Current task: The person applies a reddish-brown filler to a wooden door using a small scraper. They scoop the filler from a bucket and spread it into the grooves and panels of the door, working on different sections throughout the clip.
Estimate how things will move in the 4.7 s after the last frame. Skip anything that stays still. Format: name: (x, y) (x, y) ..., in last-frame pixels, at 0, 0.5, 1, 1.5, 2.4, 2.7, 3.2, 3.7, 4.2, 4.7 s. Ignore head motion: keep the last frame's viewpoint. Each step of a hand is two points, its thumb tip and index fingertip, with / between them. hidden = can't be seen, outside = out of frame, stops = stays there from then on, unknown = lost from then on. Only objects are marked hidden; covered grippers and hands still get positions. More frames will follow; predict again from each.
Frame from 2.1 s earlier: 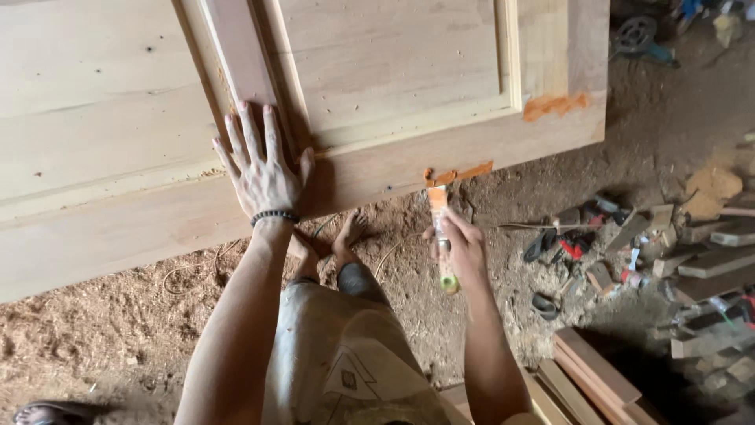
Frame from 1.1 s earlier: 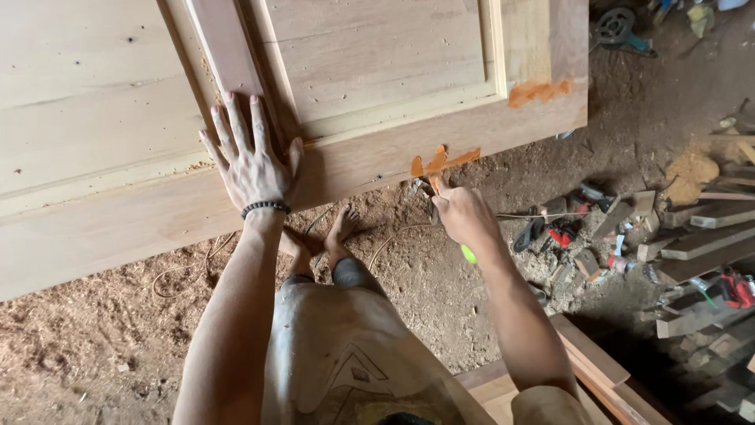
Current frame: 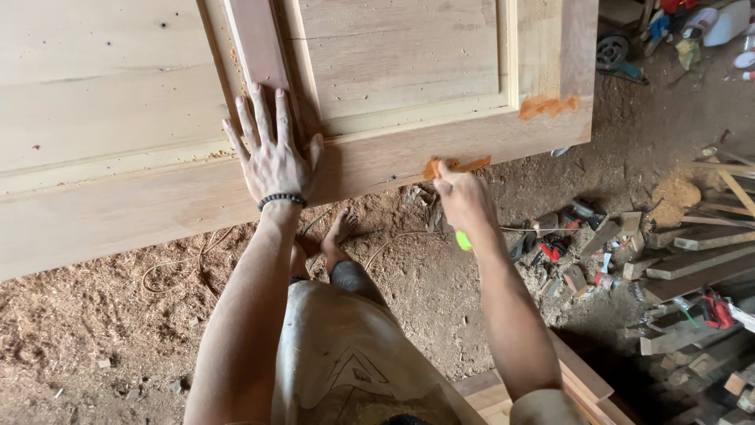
small scraper with green-tipped handle: (451, 204) (453, 215) (413, 216) (436, 214) (437, 226) (428, 217) (398, 219) (417, 217) (406, 229) (396, 228)
right hand: (436, 199)/(436, 198) (443, 200)/(443, 210) (410, 208)/(411, 206) (426, 203)/(427, 203) (428, 217)/(424, 208) (419, 198)/(424, 203) (393, 207)/(399, 194) (403, 200)/(411, 199) (391, 218)/(399, 213) (384, 210)/(390, 202)

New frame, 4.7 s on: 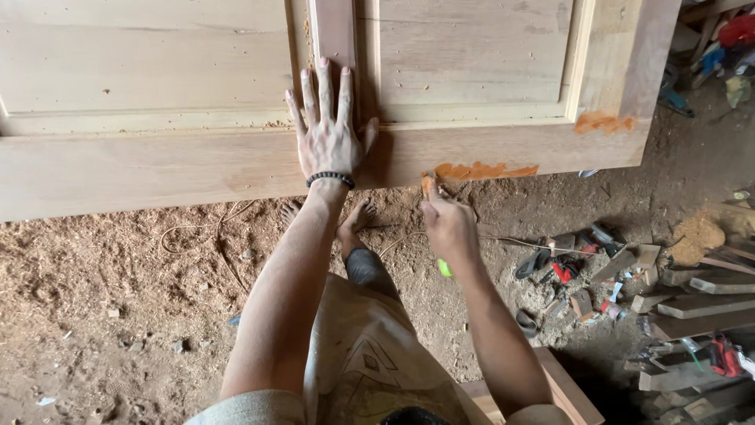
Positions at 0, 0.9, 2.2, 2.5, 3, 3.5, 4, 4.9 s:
small scraper with green-tipped handle: (435, 224) (429, 237) (439, 229) (435, 225) (470, 230) (443, 223) (401, 239) (429, 234)
right hand: (428, 205)/(432, 198) (419, 221)/(422, 203) (427, 220)/(422, 217) (421, 220)/(419, 217) (463, 216)/(457, 217) (440, 208)/(442, 198) (391, 220)/(401, 204) (415, 210)/(416, 197)

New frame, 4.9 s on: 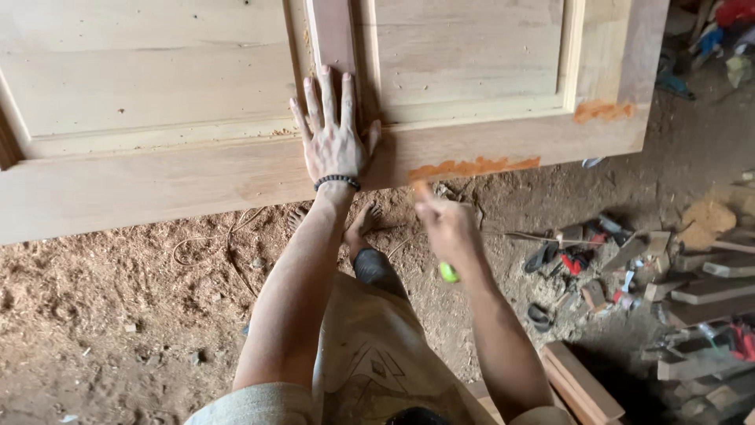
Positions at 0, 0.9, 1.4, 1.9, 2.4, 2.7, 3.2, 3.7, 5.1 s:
small scraper with green-tipped handle: (435, 231) (452, 227) (464, 223) (422, 238) (433, 229) (458, 245) (562, 115) (650, 64) outside
left hand: (378, 130)/(349, 80) (379, 130)/(349, 80) (378, 130)/(348, 80) (379, 130)/(348, 79) (377, 133)/(349, 82) (377, 137)/(350, 87) (473, 42)/outside (542, 45)/(532, 0) outside
right hand: (421, 208)/(421, 195) (441, 207)/(447, 194) (453, 202)/(458, 192) (413, 208)/(418, 200) (427, 223)/(420, 229) (449, 240)/(457, 208) (552, 113)/(564, 79) (647, 55)/(667, 25) outside

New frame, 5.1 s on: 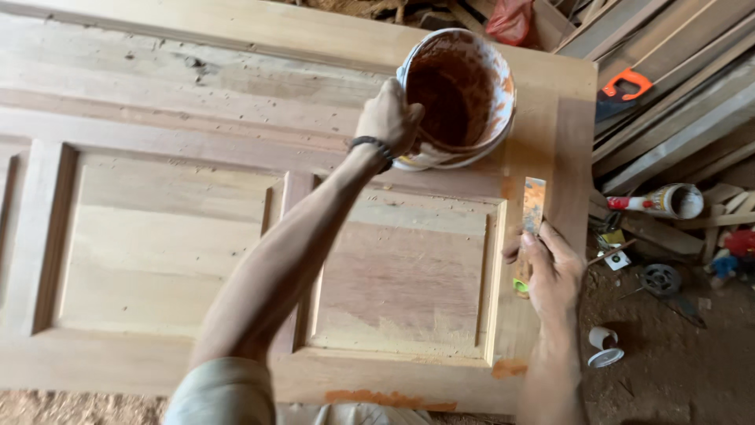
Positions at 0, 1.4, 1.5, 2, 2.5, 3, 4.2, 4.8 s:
small scraper with green-tipped handle: (527, 236) (298, 279) (294, 281) (316, 276) (277, 314) (351, 315) (404, 339) (413, 333)
white bucket of reddish-brown filler: (453, 100) (304, 290) (304, 290) (309, 292) (299, 295) (264, 273) (125, 228) (125, 228)
left hand: (414, 116)/(400, 110) (210, 328)/(211, 287) (209, 329)/(211, 288) (216, 322)/(219, 282) (201, 316)/(210, 282) (171, 281)/(169, 260) (234, 312)/(199, 291) (236, 313)/(200, 290)
right hand: (526, 240)/(518, 233) (269, 294)/(280, 304) (273, 297)/(282, 308) (291, 294)/(296, 298) (265, 330)/(278, 320) (341, 324)/(344, 327) (394, 332)/(397, 339) (407, 328)/(409, 338)

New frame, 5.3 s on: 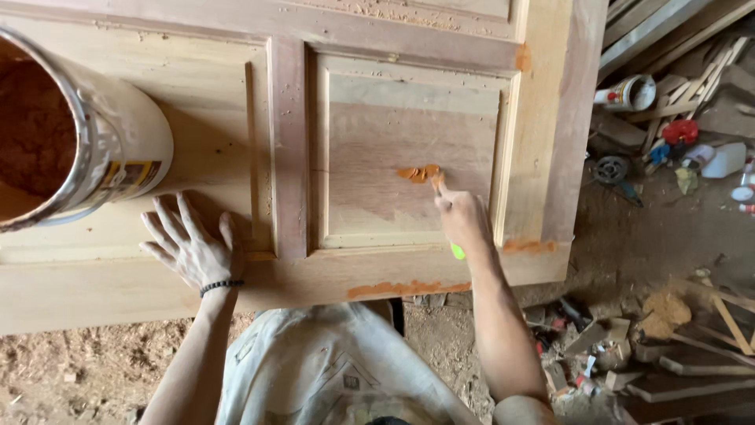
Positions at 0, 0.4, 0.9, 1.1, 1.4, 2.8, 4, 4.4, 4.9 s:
small scraper with green-tipped handle: (447, 214) (445, 207) (410, 223) (453, 198) (453, 202) (373, 209) (368, 212) (375, 224) (384, 213)
right hand: (429, 212)/(437, 222) (432, 204)/(433, 215) (401, 216)/(398, 221) (432, 199)/(432, 201) (440, 197)/(438, 190) (361, 202)/(366, 201) (351, 210)/(364, 218) (358, 222)/(376, 235) (365, 208)/(375, 223)

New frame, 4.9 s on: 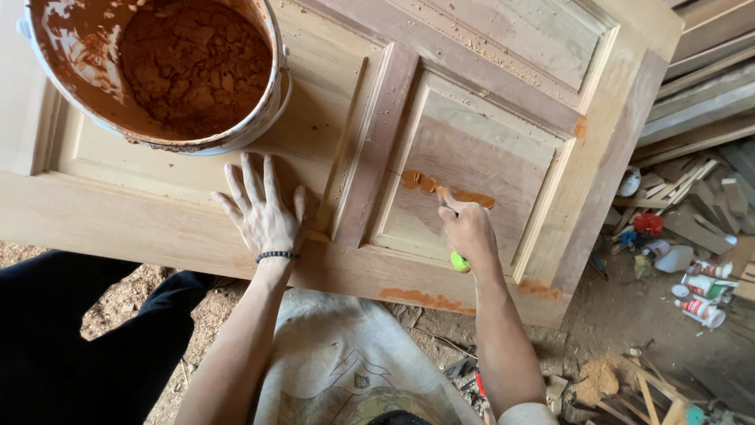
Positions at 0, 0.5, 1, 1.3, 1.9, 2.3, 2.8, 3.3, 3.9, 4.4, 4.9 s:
small scraper with green-tipped handle: (452, 228) (461, 237) (457, 244) (444, 196) (499, 211) (467, 193) (512, 218) (525, 247) (387, 236) (363, 224) (377, 218)
left hand: (301, 196)/(268, 164) (302, 196)/(269, 163) (303, 196)/(269, 165) (303, 195)/(269, 163) (303, 195)/(270, 164) (303, 195)/(270, 163) (302, 196)/(269, 162) (301, 198)/(268, 164) (389, 263)/(388, 239) (367, 243)/(364, 229) (381, 239)/(377, 226)
right hand: (437, 218)/(438, 235) (448, 233)/(452, 234) (443, 235)/(447, 227) (434, 205)/(439, 206) (490, 224)/(496, 223) (463, 208)/(462, 208) (509, 230)/(513, 229) (520, 243)/(512, 227) (399, 237)/(397, 235) (396, 224)/(396, 223) (393, 204)/(391, 180)

